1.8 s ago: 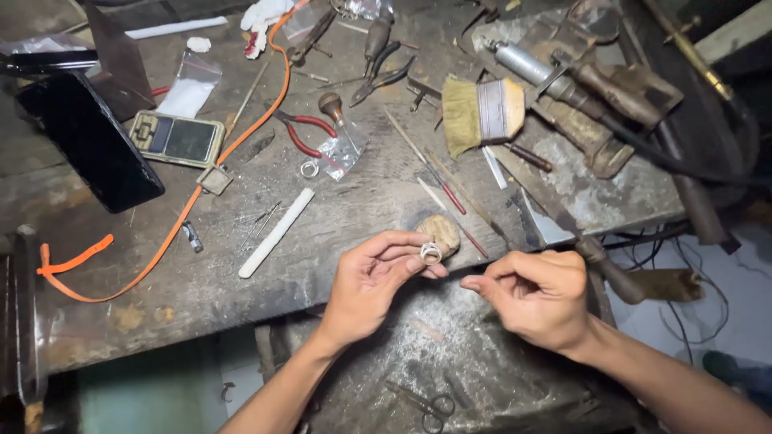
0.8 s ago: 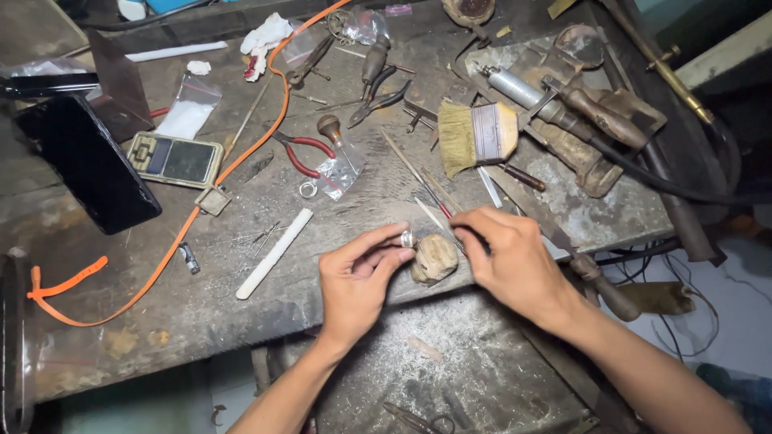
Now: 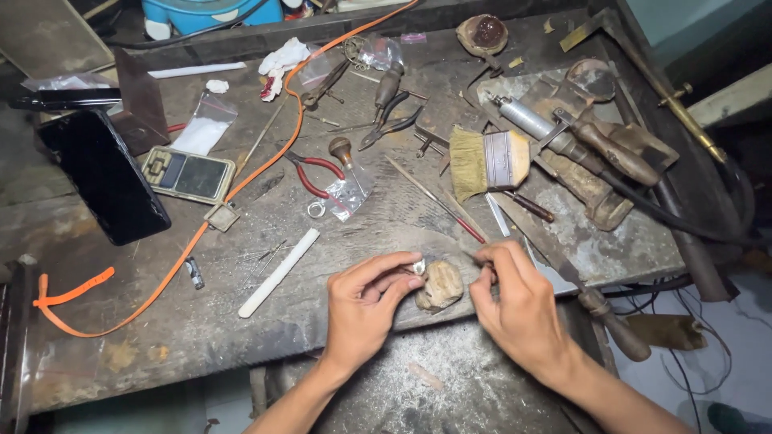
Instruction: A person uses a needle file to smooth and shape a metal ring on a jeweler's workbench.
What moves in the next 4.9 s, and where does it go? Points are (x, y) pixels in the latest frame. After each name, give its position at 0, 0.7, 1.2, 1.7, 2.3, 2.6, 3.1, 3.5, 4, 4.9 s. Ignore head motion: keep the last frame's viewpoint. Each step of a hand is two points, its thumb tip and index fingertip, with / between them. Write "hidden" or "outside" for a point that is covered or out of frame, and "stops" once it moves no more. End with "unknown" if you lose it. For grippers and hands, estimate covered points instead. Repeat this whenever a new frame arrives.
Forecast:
silver ring: (419, 266) (445, 243) (453, 255) stops
small steel needle file: (473, 257) (488, 234) (477, 258) (491, 258) (450, 215) (455, 212) (444, 179) (569, 272) (538, 213) (468, 253)
wide paintbrush with yellow stub handle: (489, 162) (489, 162) (489, 162) (489, 162) (489, 162) (489, 162) (496, 135) (487, 135) stops
long thin brown file: (468, 218) (468, 218) (468, 218) (468, 218) (441, 187) (429, 174) (411, 152) (403, 146) stops
large flat file with wooden handle: (573, 277) (573, 277) (573, 277) (573, 277) (573, 277) (570, 273) (564, 265) (560, 259) (556, 221) (559, 209)
left hand: (419, 282)/(416, 256) (442, 248)/(446, 235) (452, 257)/(462, 248) (451, 255)/(461, 245) stops
right hand: (483, 272)/(477, 260) (504, 259)/(488, 238) (488, 268)/(475, 254) (481, 268)/(490, 249) (450, 213)/(452, 198) (451, 216)/(448, 205) (452, 183)/(451, 173) (557, 281)/(586, 266) (534, 222)/(558, 221) (484, 268)/(465, 261)

